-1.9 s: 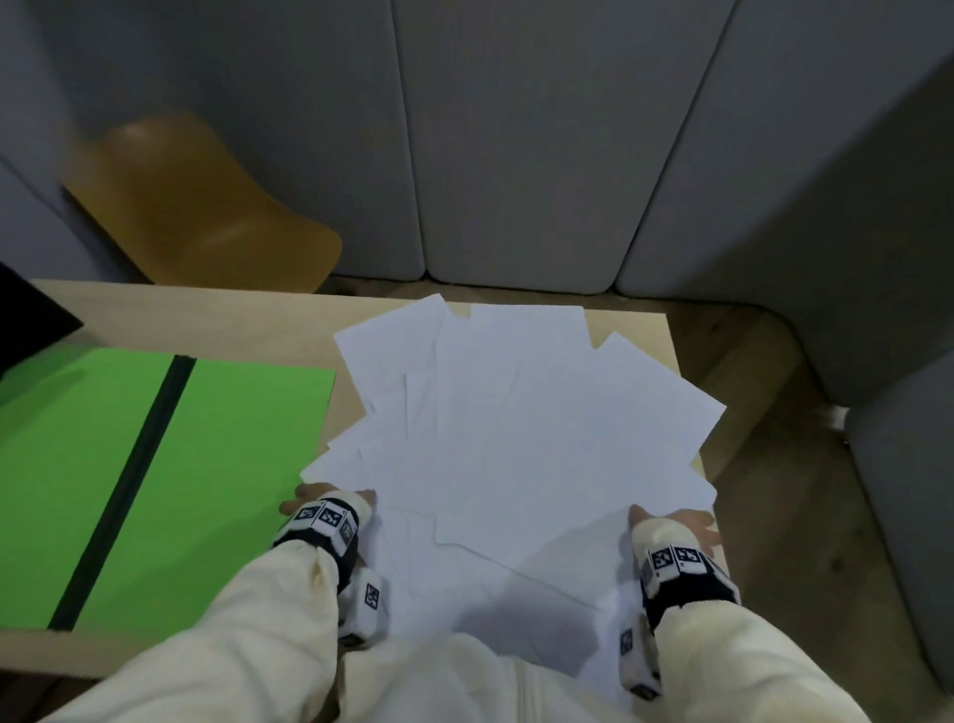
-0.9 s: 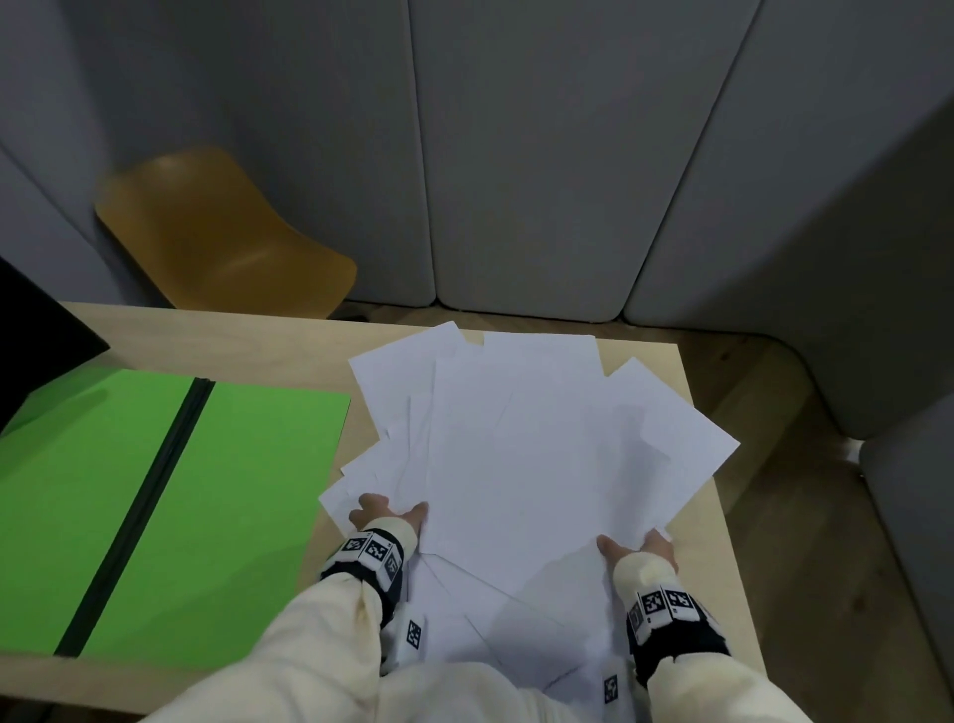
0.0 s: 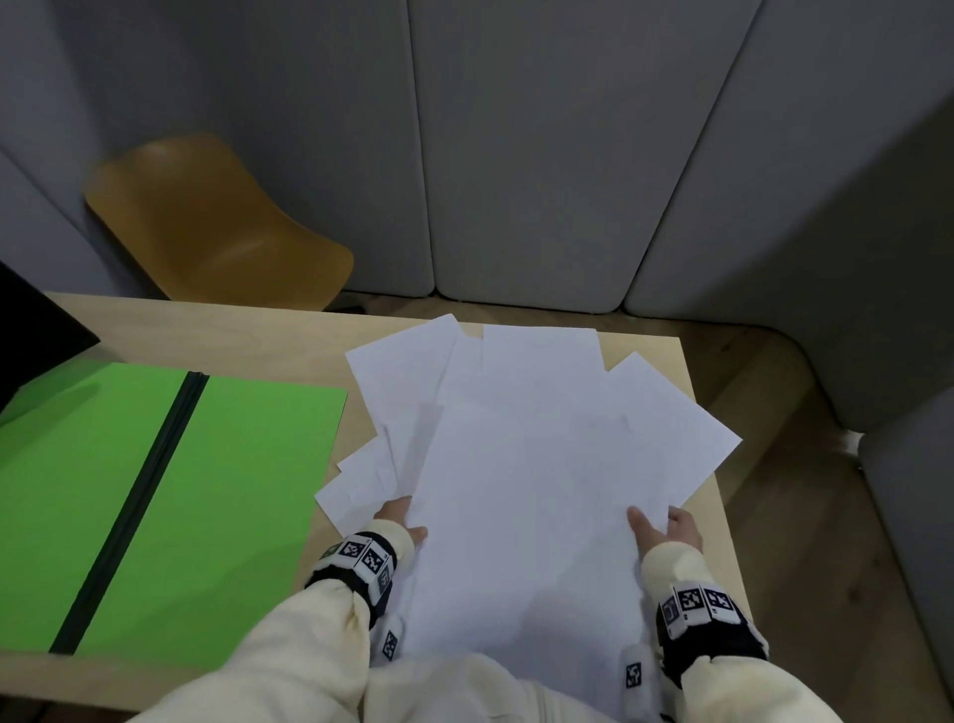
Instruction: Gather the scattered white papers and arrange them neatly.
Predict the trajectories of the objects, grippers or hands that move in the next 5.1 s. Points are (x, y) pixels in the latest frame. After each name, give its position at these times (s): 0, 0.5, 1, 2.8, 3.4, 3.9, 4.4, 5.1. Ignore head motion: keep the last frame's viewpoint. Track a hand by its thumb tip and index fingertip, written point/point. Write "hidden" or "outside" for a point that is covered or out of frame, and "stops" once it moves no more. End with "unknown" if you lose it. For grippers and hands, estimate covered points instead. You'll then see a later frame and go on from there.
pile of white papers: (526, 499) (525, 498) (513, 500) (515, 490) (511, 490) (528, 468) (521, 468) (499, 497)
left hand: (423, 517)/(397, 494) (373, 530)/(330, 526) (395, 522)/(372, 529) (369, 535)/(343, 528) (380, 511)/(353, 509) (374, 513)/(360, 507) (387, 507)/(354, 514) (372, 506)/(350, 519)
right hand: (628, 511)/(662, 512) (624, 530)/(636, 521) (576, 537)/(600, 532) (632, 513)/(667, 522) (627, 514)/(661, 530) (758, 455)/(756, 458) (761, 439)/(785, 443) (616, 515)/(621, 509)

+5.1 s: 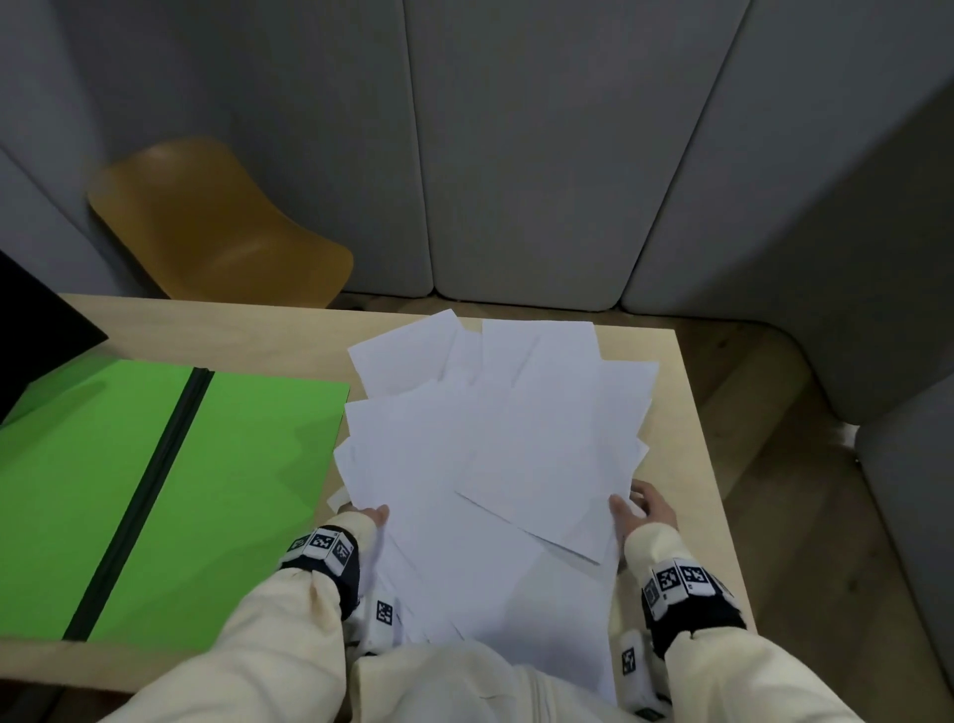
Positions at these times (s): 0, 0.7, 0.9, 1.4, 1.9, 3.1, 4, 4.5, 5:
left hand: (375, 494)/(354, 508) (378, 496)/(357, 506) (378, 505)/(357, 512) (401, 507)/(388, 511) (376, 484)/(350, 494) (381, 505)/(378, 501) (399, 519)/(384, 512) (408, 512)/(393, 513) (400, 519)/(373, 511)
right hand: (614, 500)/(619, 494) (569, 493)/(592, 497) (572, 501)/(582, 494) (562, 504)/(563, 485) (573, 494)/(584, 495) (675, 506)/(670, 493) (543, 509)/(542, 511) (604, 550)/(626, 548) (594, 553)/(598, 553)

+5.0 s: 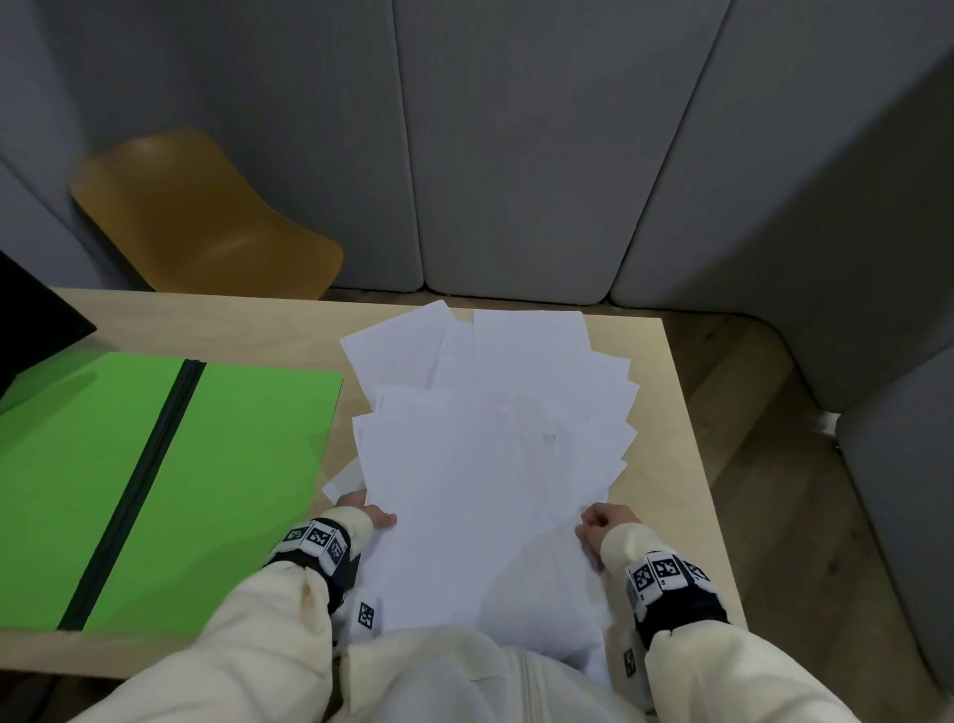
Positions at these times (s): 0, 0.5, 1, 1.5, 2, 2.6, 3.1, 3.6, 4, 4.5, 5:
left hand: (395, 505)/(368, 498) (388, 491)/(371, 488) (380, 459)/(366, 464) (413, 478)/(394, 484) (420, 483)/(382, 476) (400, 471)/(390, 465) (378, 457)/(362, 455) (405, 468)/(394, 466) (392, 473)/(379, 478) (403, 475)/(391, 481) (408, 493)/(369, 477)
right hand: (586, 533)/(589, 532) (578, 497)/(573, 514) (581, 493)/(578, 476) (607, 480)/(608, 485) (591, 470)/(585, 477) (603, 455)/(592, 454) (632, 459)/(623, 451) (593, 447)/(589, 453) (624, 460)/(620, 463) (614, 462)/(609, 462) (600, 471)/(599, 467)

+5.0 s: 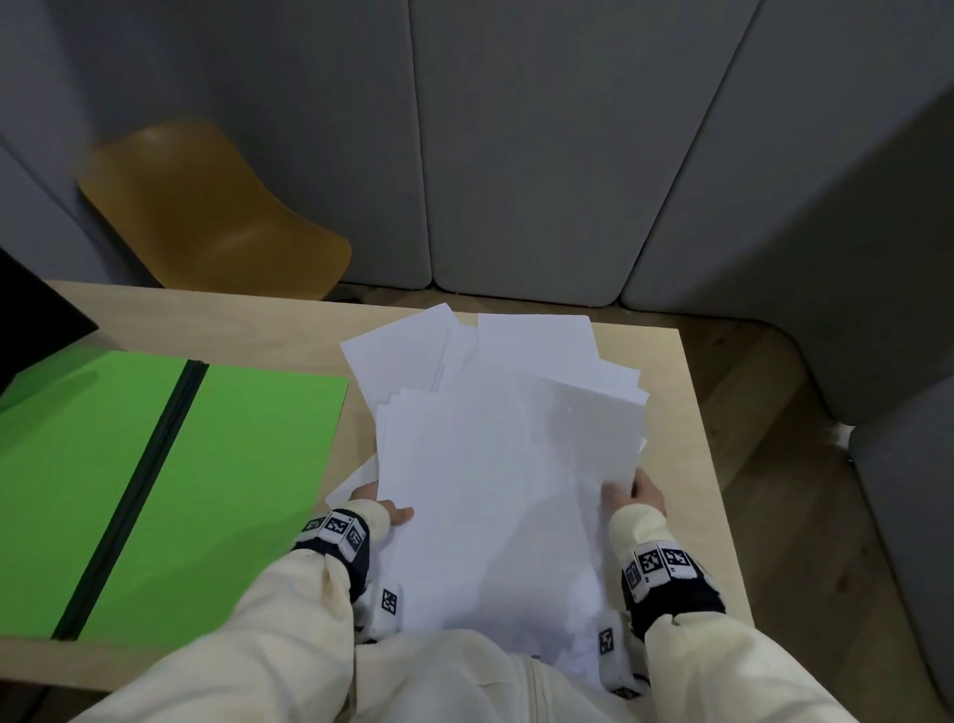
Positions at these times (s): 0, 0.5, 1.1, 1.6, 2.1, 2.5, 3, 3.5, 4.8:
pile of white papers: (499, 477) (495, 479) (493, 477) (509, 473) (511, 465) (512, 470) (520, 476) (516, 478) (517, 467)
left hand: (412, 507)/(373, 488) (390, 495)/(357, 485) (413, 493)/(374, 472) (448, 458)/(423, 450) (420, 480)/(406, 463) (427, 510)/(423, 504) (437, 481)/(421, 480) (446, 471)/(428, 460) (411, 458)/(379, 454)
right hand: (613, 490)/(611, 486) (622, 500)/(624, 486) (572, 506)/(578, 503) (577, 486)/(603, 487) (589, 493)/(614, 485) (579, 526)/(629, 520) (629, 540)/(615, 535) (594, 533)/(585, 538) (598, 484)/(611, 480)

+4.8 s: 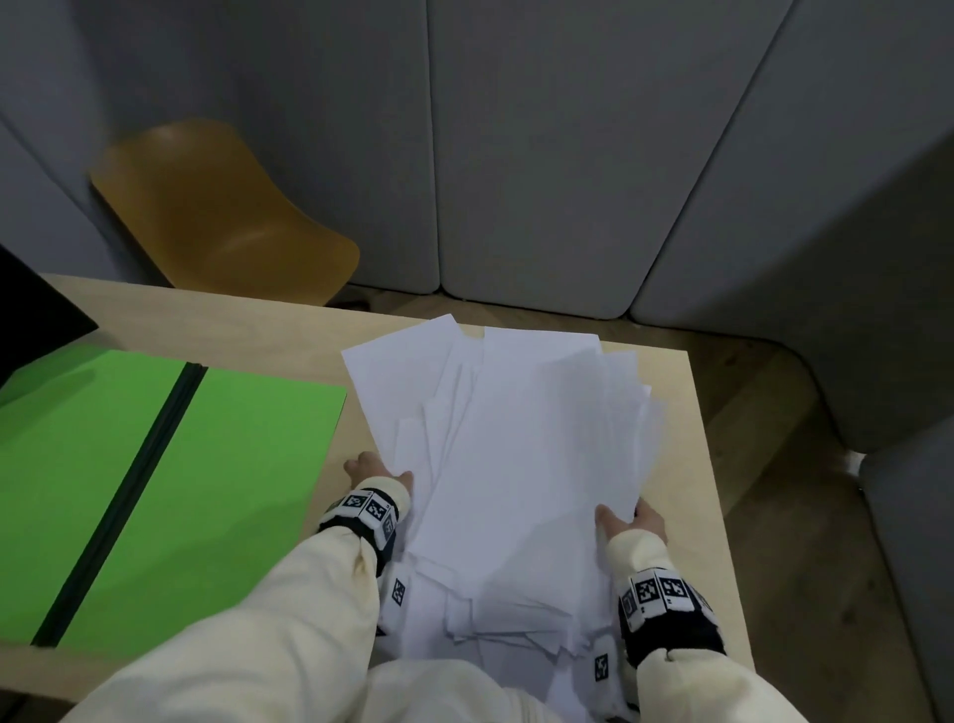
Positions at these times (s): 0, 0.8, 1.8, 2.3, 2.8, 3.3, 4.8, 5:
pile of white papers: (514, 489) (518, 481) (530, 472) (495, 494) (480, 496) (481, 496) (503, 504) (506, 503)
left hand: (406, 474)/(374, 468) (413, 468)/(406, 465) (410, 487)/(405, 436) (392, 500)/(394, 430) (415, 492)/(381, 475) (407, 493)/(378, 473) (417, 492)/(386, 473) (437, 500)/(387, 471)
right hand: (597, 511)/(611, 507) (588, 506)/(626, 509) (618, 506)/(633, 498) (565, 504)/(584, 492) (532, 516)/(563, 494) (532, 501)/(558, 478) (585, 531)/(601, 544) (568, 505)/(608, 508)

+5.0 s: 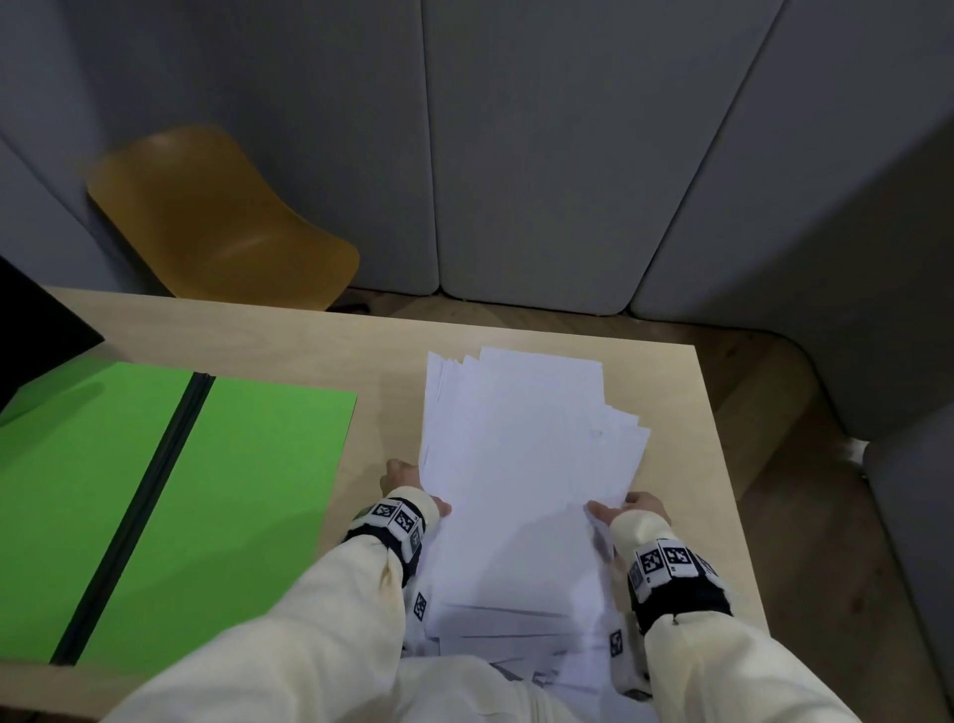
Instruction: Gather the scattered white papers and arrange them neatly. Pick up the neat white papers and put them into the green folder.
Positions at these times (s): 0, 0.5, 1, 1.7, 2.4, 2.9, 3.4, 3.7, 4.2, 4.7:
pile of white papers: (522, 504) (524, 495) (535, 450) (607, 249) (616, 226) (567, 281) (573, 294) (567, 312) (552, 335) (571, 271)
left hand: (452, 503)/(400, 475) (455, 491)/(408, 465) (446, 462)/(398, 440) (498, 331)/(441, 331) (492, 321)/(429, 311) (483, 371)/(414, 347) (477, 373)/(439, 342) (472, 386)/(443, 345) (476, 365)/(451, 330) (486, 332)/(448, 310)
right hand: (585, 504)/(624, 506) (570, 511)/(609, 514) (577, 497)/(614, 508) (619, 373)/(678, 370) (639, 356)/(698, 355) (602, 381)/(651, 388) (607, 396)/(644, 377) (615, 398)/(652, 375) (596, 389)/(628, 358) (616, 349)/(637, 342)

